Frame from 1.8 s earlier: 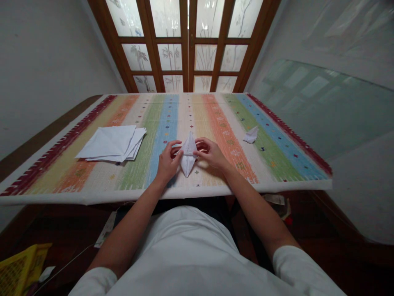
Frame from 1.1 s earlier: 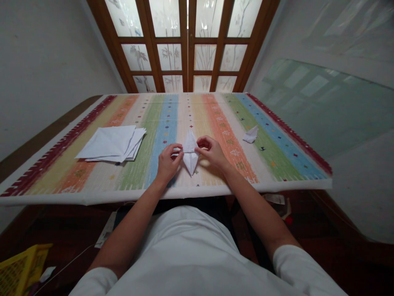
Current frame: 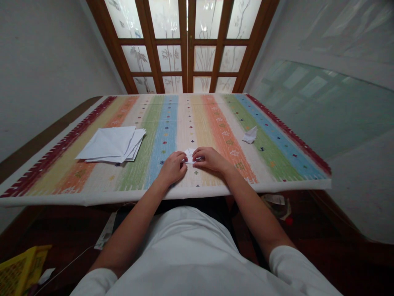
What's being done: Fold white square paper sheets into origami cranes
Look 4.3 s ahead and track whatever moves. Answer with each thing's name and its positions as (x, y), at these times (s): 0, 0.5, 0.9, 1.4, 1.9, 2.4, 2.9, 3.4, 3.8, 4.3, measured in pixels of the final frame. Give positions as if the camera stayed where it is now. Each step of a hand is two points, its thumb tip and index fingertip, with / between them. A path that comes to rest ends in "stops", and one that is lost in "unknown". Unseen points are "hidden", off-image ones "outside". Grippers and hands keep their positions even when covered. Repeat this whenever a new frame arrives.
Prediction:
left hand: (183, 164)/(188, 164) (185, 160)/(187, 162) (184, 159)/(185, 161) (187, 163)/(185, 165) (184, 162)/(185, 164) (185, 161)/(184, 162) (184, 161)/(183, 164) (183, 159)/(184, 159) stops
right hand: (193, 165)/(192, 164) (194, 159)/(191, 161) (191, 160)/(192, 160) (193, 162)/(193, 164) (193, 164)/(192, 163) (194, 162)/(192, 162) (194, 162)/(193, 162) (194, 156)/(192, 157) stops

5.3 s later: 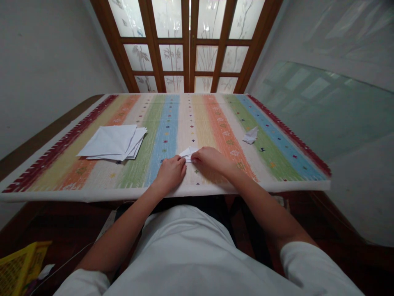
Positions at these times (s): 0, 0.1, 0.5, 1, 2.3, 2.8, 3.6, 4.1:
left hand: (184, 166)/(184, 166) (184, 165)/(183, 167) (179, 156)/(180, 159) (179, 157)/(180, 160) (179, 160)/(178, 162) (183, 159)/(187, 160) (189, 159)/(187, 161) (190, 159)/(188, 160)
right hand: (197, 160)/(195, 164) (198, 163)/(195, 166) (194, 154)/(187, 148) (190, 151)/(188, 153) (191, 153)/(191, 157) (192, 154)/(191, 157) (192, 157)/(192, 159) (197, 152)/(194, 148)

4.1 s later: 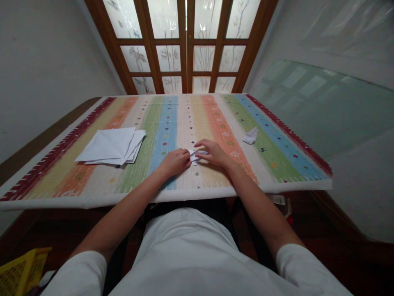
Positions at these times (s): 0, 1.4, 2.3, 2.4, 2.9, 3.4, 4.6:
partly folded white paper crane: (193, 156) (194, 156) (190, 161) (190, 162) (190, 164) (192, 157) (189, 155)
right hand: (197, 154)/(194, 150) (205, 138)/(194, 148) (195, 160)/(190, 160) (194, 160)/(190, 160) (191, 163)/(190, 163) (195, 159)/(193, 162) (193, 156)/(190, 157)

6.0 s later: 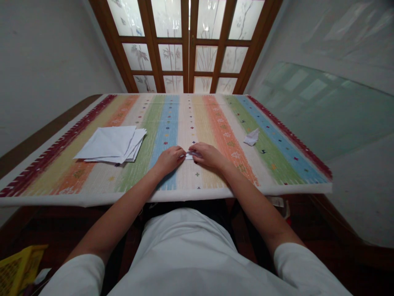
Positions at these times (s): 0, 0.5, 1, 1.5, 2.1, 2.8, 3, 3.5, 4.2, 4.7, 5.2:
partly folded white paper crane: (189, 156) (189, 156) (191, 155) (191, 156) (191, 155) (193, 157) (194, 153) (190, 147) stops
left hand: (184, 156)/(185, 157) (183, 157)/(183, 161) (185, 159)/(189, 162) (188, 157)/(188, 158) (187, 153)/(188, 155) (190, 158)/(191, 156) (190, 153)/(189, 153) (188, 149)/(184, 147) (191, 151)/(189, 147) (191, 153)/(186, 151) (190, 147)/(181, 146)
right hand: (193, 157)/(188, 153) (194, 156)/(191, 158) (193, 158)/(192, 159) (193, 152)/(190, 154) (193, 152)/(190, 154) (193, 154)/(193, 154) (199, 141)/(200, 139) (190, 152)/(191, 148) (192, 152)/(192, 141) (192, 150)/(194, 143) (190, 148)/(194, 147)

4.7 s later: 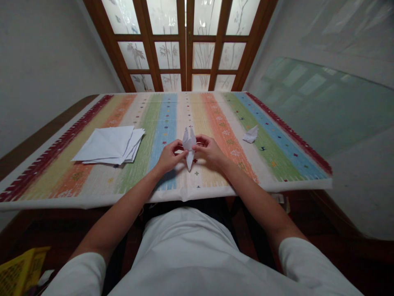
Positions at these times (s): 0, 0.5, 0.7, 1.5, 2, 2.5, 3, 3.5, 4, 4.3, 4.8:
left hand: (190, 153)/(185, 150) (189, 146)/(180, 145) (188, 145)/(179, 140) (188, 147)/(182, 143) (186, 150)/(187, 145) (184, 153)/(187, 144) (188, 148)/(186, 147) (189, 149)/(183, 149) (188, 146)/(186, 148) (186, 146)/(185, 149) (185, 149)/(185, 143)
right hand: (191, 149)/(193, 141) (189, 147)/(193, 146) (188, 147)/(193, 145) (188, 147)/(196, 145) (187, 151)/(192, 147) (191, 154)/(188, 147) (189, 152)/(189, 147) (186, 152)/(194, 143) (190, 152)/(185, 151) (193, 152)/(186, 148) (188, 153)/(189, 150)

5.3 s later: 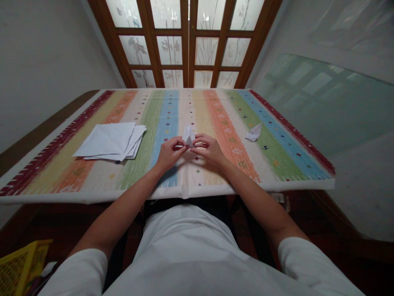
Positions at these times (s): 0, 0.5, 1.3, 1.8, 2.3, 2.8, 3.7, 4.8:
partly folded white paper crane: (189, 139) (188, 141) (187, 149) (187, 152) (188, 153) (192, 145) (189, 140) (188, 140)
left hand: (190, 147)/(185, 147) (189, 145)/(179, 142) (190, 146)/(182, 138) (188, 146)/(184, 142) (189, 148)/(183, 145) (192, 150)/(187, 151) (192, 149)/(186, 145) (186, 146)/(181, 142)
right hand: (189, 150)/(191, 147) (188, 150)/(193, 141) (188, 154)/(188, 149) (185, 158)/(190, 160) (185, 158)/(191, 163) (186, 150)/(195, 154) (188, 146)/(189, 141) (192, 141)/(194, 142)

